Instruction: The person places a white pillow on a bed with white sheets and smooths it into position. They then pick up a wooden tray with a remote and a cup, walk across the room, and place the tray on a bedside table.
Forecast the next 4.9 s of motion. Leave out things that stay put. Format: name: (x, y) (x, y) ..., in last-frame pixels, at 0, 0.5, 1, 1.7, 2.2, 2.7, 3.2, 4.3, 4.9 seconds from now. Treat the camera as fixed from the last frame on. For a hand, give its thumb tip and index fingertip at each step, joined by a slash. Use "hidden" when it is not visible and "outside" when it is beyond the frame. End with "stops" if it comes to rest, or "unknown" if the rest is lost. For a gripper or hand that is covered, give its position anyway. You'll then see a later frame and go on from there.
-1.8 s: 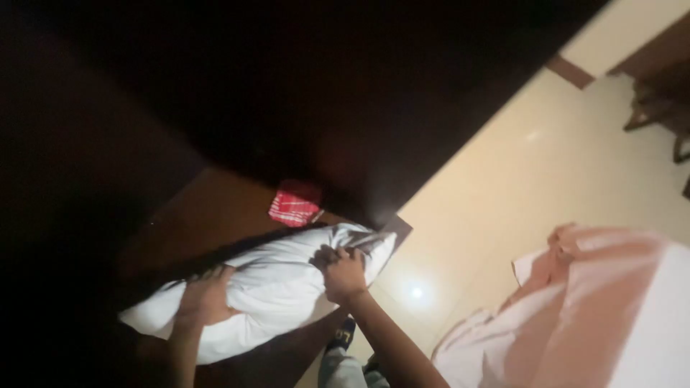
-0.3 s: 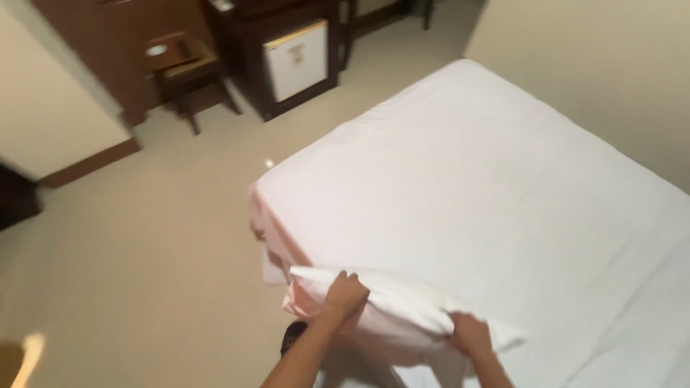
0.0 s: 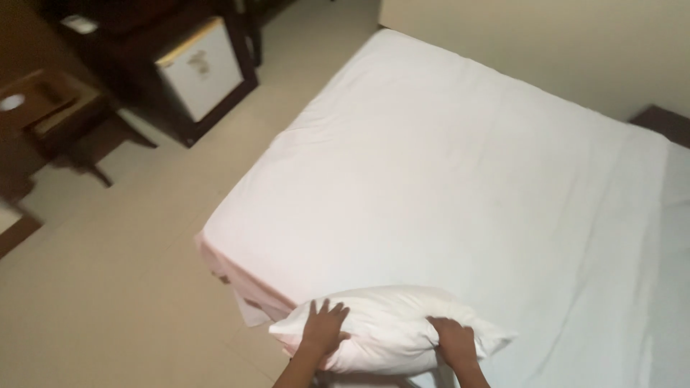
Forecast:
white pillow: (388, 329) (361, 305) (372, 310) (374, 310) (371, 299) (307, 235) (309, 237) (300, 254) (262, 206)
left hand: (349, 339)/(347, 310) (327, 300)/(325, 277) (329, 342)/(338, 284) (331, 324)/(334, 291) (329, 310)/(338, 281) (277, 222)/(292, 204) (274, 231)/(287, 196) (248, 236)/(273, 224) (242, 167)/(252, 170)
right hand: (435, 340)/(428, 317) (394, 334)/(403, 280) (402, 343)/(413, 297) (401, 335)/(414, 295) (403, 310)/(405, 286) (327, 254)/(348, 237) (318, 268)/(349, 237) (313, 297)/(336, 269) (278, 235)/(297, 227)

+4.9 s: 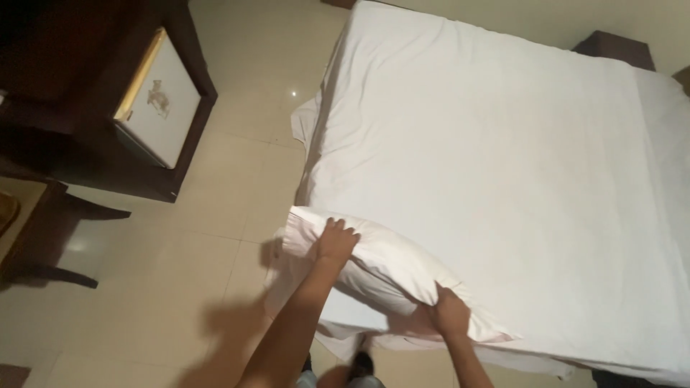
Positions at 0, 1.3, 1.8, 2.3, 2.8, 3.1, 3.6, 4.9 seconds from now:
white pillow: (390, 275) (391, 256) (388, 243) (391, 224) (366, 181) (362, 182) (354, 194) (370, 140)
left hand: (351, 241)/(358, 237) (339, 256)/(354, 219) (349, 235)/(359, 209) (362, 183)/(362, 188) (347, 149)/(363, 146) (344, 155)/(361, 143) (320, 165)/(342, 156) (375, 94)/(378, 101)
right hand: (420, 298)/(434, 281) (409, 276)/(424, 247) (405, 270)/(426, 245) (423, 250)/(428, 229) (352, 211)/(391, 201) (352, 221)/(392, 200) (346, 236)/(376, 213) (364, 184)/(387, 180)

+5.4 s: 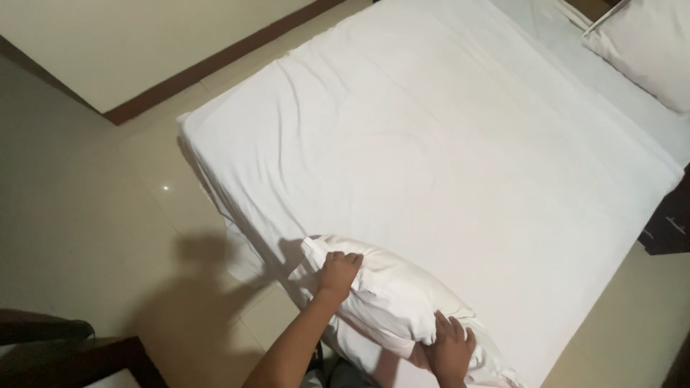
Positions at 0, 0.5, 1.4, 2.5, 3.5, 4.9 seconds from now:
white pillow: (394, 307) (395, 298) (359, 258) (314, 220) (321, 224) (257, 140)
left hand: (342, 279)/(357, 259) (349, 297)/(367, 251) (328, 228)/(341, 211) (270, 198)/(290, 177) (275, 209)/(293, 183) (228, 122)/(251, 100)
right hand: (420, 342)/(435, 315) (423, 334)/(439, 302) (397, 286)/(414, 274) (331, 262)/(366, 231) (354, 260)/(372, 238) (265, 163)/(293, 143)

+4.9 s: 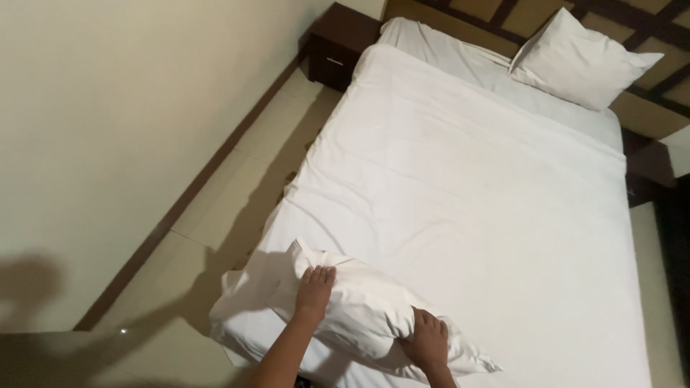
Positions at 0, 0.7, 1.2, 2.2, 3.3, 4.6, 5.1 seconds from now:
white pillow: (369, 313) (367, 310) (380, 304) (379, 297) (325, 272) (322, 268) (301, 261)
left hand: (319, 301)/(332, 268) (318, 308)/(328, 273) (333, 308)/(338, 270) (343, 276)/(345, 264) (286, 255)/(302, 240) (291, 255)/(303, 232) (258, 225)/(279, 213)
right hand: (399, 338)/(414, 305) (395, 336)/(410, 303) (409, 324)/(418, 288) (406, 326)/(418, 302) (333, 319)/(362, 292) (326, 309)/(354, 279) (316, 300)/(331, 283)

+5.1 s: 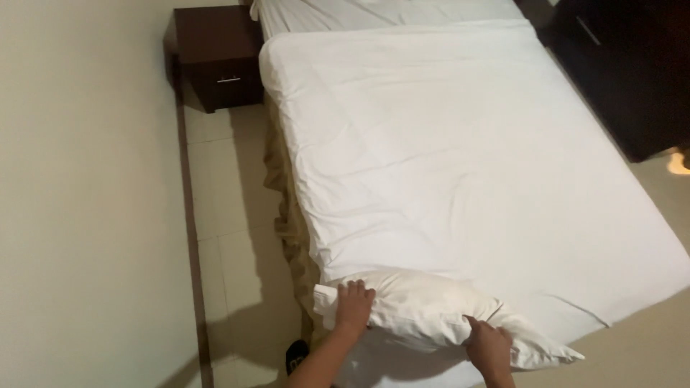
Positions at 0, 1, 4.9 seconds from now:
white pillow: (429, 318) (414, 328) (340, 165)
left hand: (361, 316)/(367, 290) (362, 341)/(372, 290) (318, 121)/(330, 112)
right hand: (472, 340)/(467, 315) (444, 361)/(448, 331) (350, 212)/(371, 206)

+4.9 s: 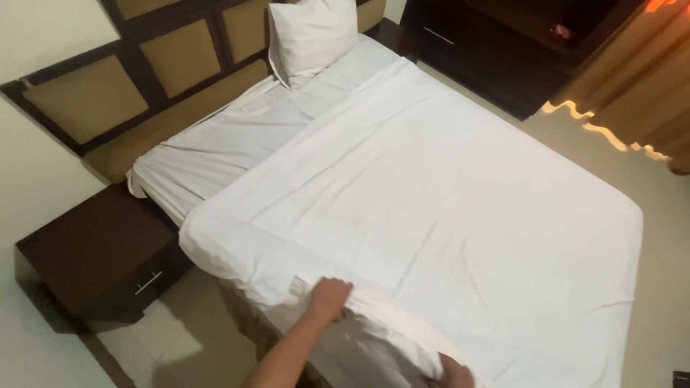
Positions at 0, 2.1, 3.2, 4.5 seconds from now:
white pillow: (386, 339) (379, 325) (284, 254) (303, 260)
left hand: (339, 315)/(343, 294) (330, 309)/(333, 294) (244, 244)/(278, 216) (259, 264)/(283, 227)

